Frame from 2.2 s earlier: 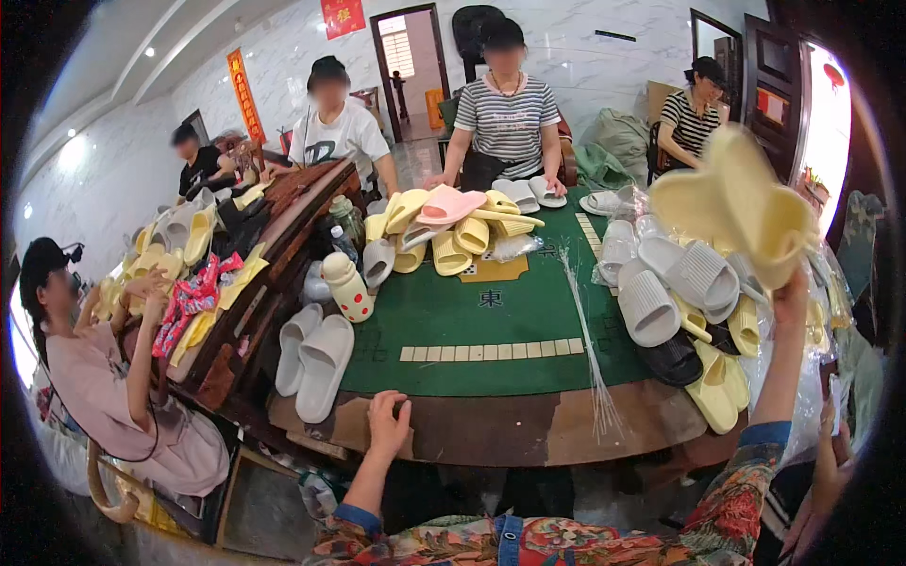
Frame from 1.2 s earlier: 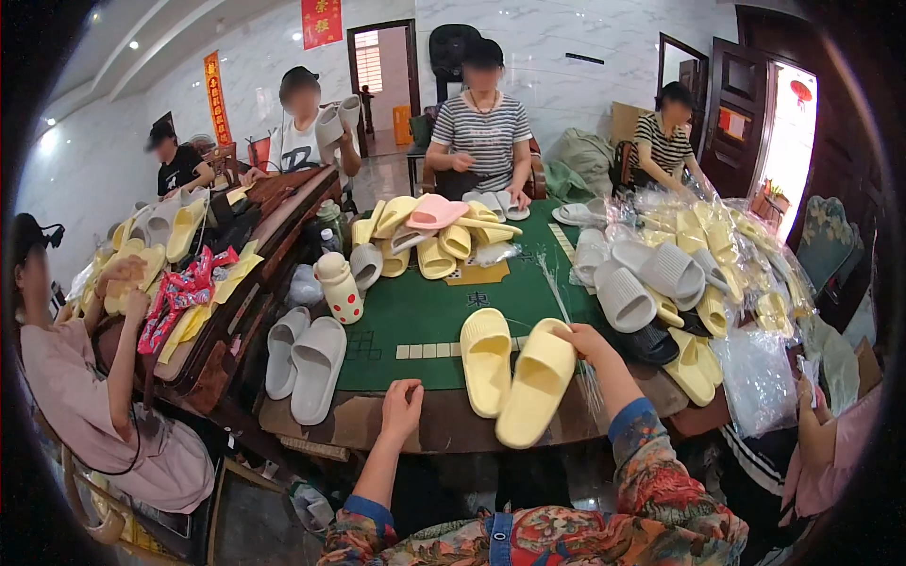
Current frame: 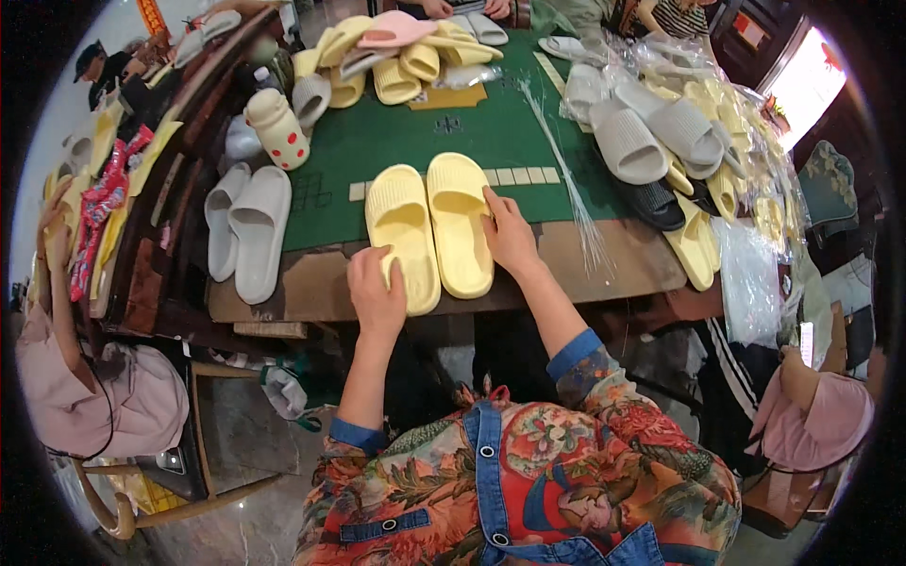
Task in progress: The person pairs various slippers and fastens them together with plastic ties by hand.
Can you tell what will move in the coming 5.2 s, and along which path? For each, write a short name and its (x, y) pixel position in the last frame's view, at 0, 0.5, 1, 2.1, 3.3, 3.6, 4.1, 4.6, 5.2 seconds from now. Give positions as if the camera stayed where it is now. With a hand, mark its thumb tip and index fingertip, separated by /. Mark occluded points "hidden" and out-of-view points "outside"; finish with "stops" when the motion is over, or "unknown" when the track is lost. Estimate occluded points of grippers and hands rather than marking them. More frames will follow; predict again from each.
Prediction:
yellow slipper: (460, 224) (449, 243) (449, 243) (449, 243) (445, 248) (451, 247) stops
left hand: (393, 264)/(376, 245) (423, 241)/(413, 238) (436, 246)/(412, 223) (436, 236)/(416, 221) (412, 231)/(411, 217) (412, 232)/(410, 219) (443, 234)/(416, 226) (425, 228)/(401, 217) (434, 232)/(410, 230)
right hand: (488, 222)/(489, 191) (480, 181)/(482, 176) (393, 192)/(398, 184) (448, 141)/(459, 138) (432, 241)/(429, 218) (427, 218)/(430, 212) (429, 199)/(429, 187) (439, 193)/(438, 188) (491, 174)/(493, 171)

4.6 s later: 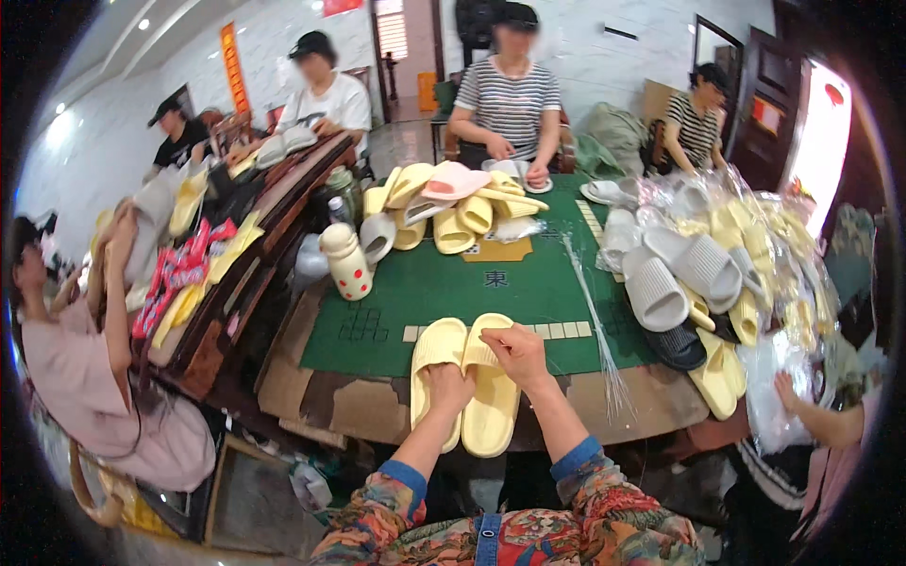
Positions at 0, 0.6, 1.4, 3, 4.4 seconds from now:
yellow slipper: (437, 375) (440, 373) (288, 361) (290, 371) (290, 371)
yellow slipper: (490, 385) (496, 385) (329, 369) stops
gray slipper: (665, 245) (665, 245) (665, 245) (665, 245) (466, 382)
gray slipper: (708, 269) (708, 269) (708, 269) (712, 272) (525, 414)
left hand: (473, 368)/(453, 355) (481, 372)/(460, 367) (314, 351)/(297, 348) (469, 390)/(468, 390) (446, 379)/(431, 355)
right hand: (488, 341)/(487, 337) (537, 323)/(539, 319) (538, 322)/(534, 322) (729, 269)/(750, 255) (537, 332)/(529, 318)

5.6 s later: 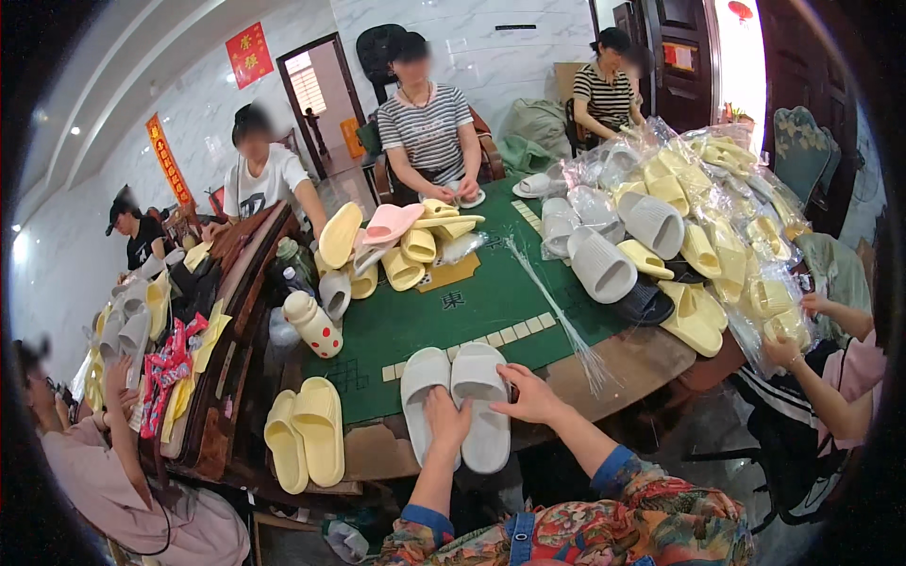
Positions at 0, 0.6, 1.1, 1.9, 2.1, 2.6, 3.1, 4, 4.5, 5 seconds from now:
gray slipper: (426, 400) (432, 397) (436, 403) (435, 403) (438, 402) (433, 395) (440, 401) (380, 409) (301, 428) (296, 425)
gray slipper: (481, 405) (486, 400) (486, 400) (486, 400) (486, 400) (487, 388) (490, 393) (430, 410) (340, 418) (335, 419)
left hand: (470, 398)/(449, 389) (469, 389)/(444, 378) (472, 396)/(442, 379) (470, 394)/(442, 380) (476, 395)/(443, 377) (466, 382)/(441, 372) (471, 377)/(445, 375) (399, 392)/(388, 392) (319, 414)/(304, 413) (309, 413)/(286, 412)
right hand: (499, 400)/(503, 366) (451, 348)/(465, 344) (452, 310)/(460, 318) (444, 348)/(452, 340) (459, 305)/(468, 306) (502, 349)/(504, 338) (529, 365)/(533, 363) (527, 367)/(531, 367) (525, 370)/(530, 370) (521, 371)/(526, 370)

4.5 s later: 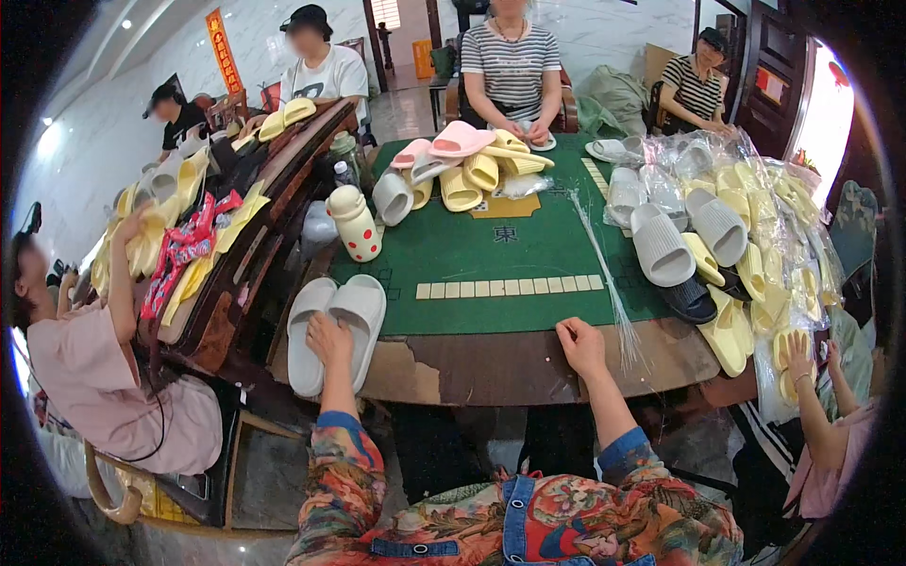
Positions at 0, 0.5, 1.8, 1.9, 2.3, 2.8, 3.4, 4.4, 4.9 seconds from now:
yellow slipper: hidden hidden (747, 205) (747, 205) (747, 205) (747, 205) (747, 205) (709, 206) (554, 393)
yellow slipper: hidden hidden (700, 232) (700, 232) (700, 232) (700, 232) (689, 230) (674, 243) (546, 313)
left hand: (333, 322)/(317, 319) (324, 320)/(300, 315) (486, 348)/(484, 332) (480, 351)/(478, 338) (484, 344)/(480, 337) (487, 347)/(483, 338) (481, 347)/(477, 340) (480, 344)/(478, 338) (396, 329)/(404, 312)
right hand: (559, 327)/(563, 328) (554, 327)/(558, 327) (490, 253)/(485, 238) (397, 379)/(399, 371) (640, 225)/(637, 230) (655, 285)/(654, 277) (715, 268)/(724, 275) (719, 209)/(726, 214) (558, 212)/(560, 224)

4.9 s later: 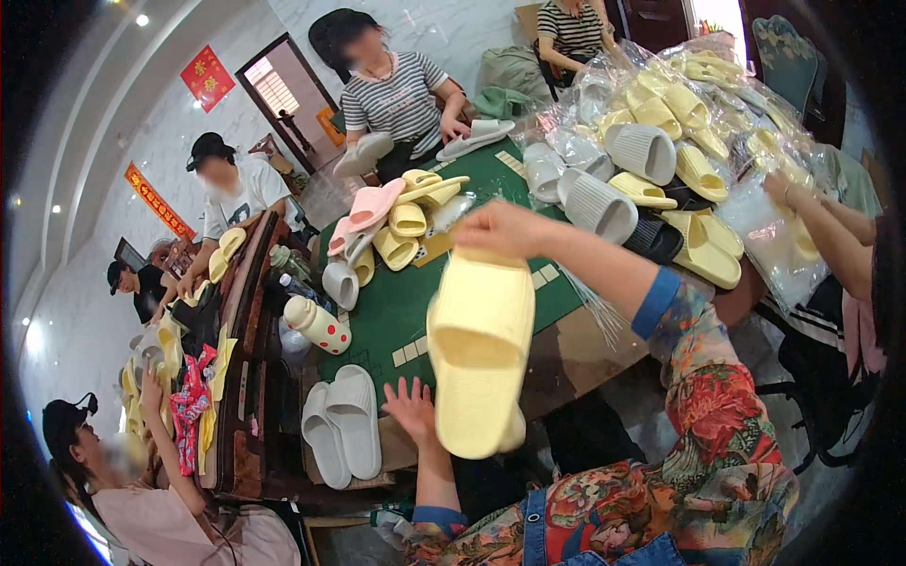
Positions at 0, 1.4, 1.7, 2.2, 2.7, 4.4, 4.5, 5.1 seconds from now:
yellow slipper: (510, 424) (449, 394) (433, 400) (426, 405) (423, 411) (411, 424) (409, 423) (386, 418)
yellow slipper: (481, 347) (503, 377) (487, 386) (486, 409) (483, 411) (477, 407) (476, 406) (429, 397)
left hand: (384, 404)/(388, 384) (449, 397)/(436, 386) (476, 386)/(453, 378) (465, 400)/(446, 395) (459, 401)/(441, 390) (458, 395)/(435, 393) (455, 395)/(435, 395) (407, 403)/(404, 392)
right hand: (453, 242)/(467, 249) (516, 351)/(504, 327) (500, 366)/(496, 336) (456, 346)/(470, 333) (443, 352)/(455, 347) (495, 362)/(496, 360) (495, 361)/(497, 359) (500, 345)/(496, 350)

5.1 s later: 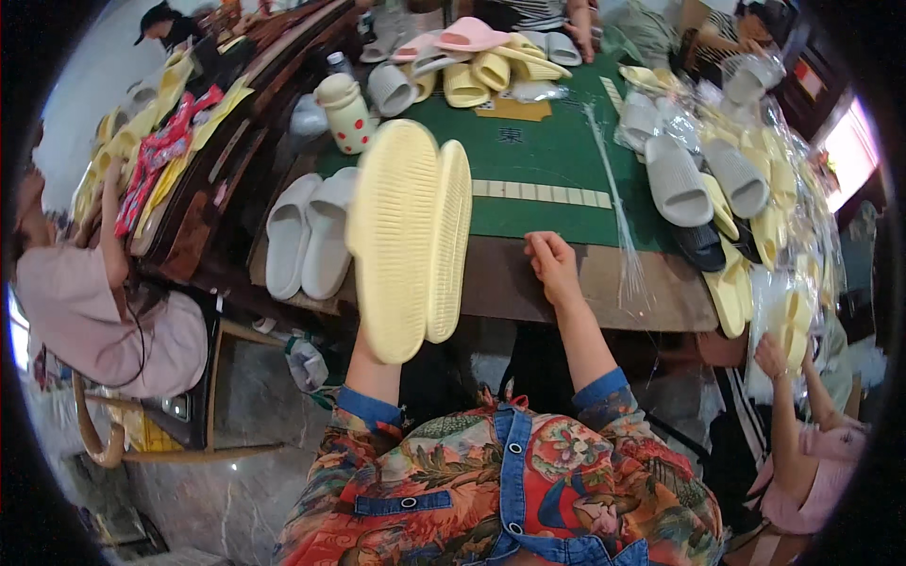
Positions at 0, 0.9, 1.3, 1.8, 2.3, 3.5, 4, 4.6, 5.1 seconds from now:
yellow slipper: (394, 238) (418, 254) (419, 253) (400, 238) (276, 216) (260, 219) (276, 201) stops
yellow slipper: (449, 241) (473, 294) (475, 288) (468, 269) (327, 221) (313, 221) (321, 229) stops
left hand: (425, 234)/(426, 220) (458, 265)/(446, 248) (456, 268)/(446, 249) (429, 257)/(423, 245) (295, 210)/(272, 203) (270, 254)/(248, 247) (295, 251)/(271, 240) (296, 263)/(270, 252) (275, 264)/(266, 255)
right hand: (539, 235)/(530, 237) (469, 204)/(485, 205) (518, 193)/(523, 198) (551, 204)/(553, 218) (538, 213)/(546, 224) (539, 211)/(545, 222) (534, 215)/(540, 225) (470, 222)/(474, 220) (338, 254)/(361, 230)

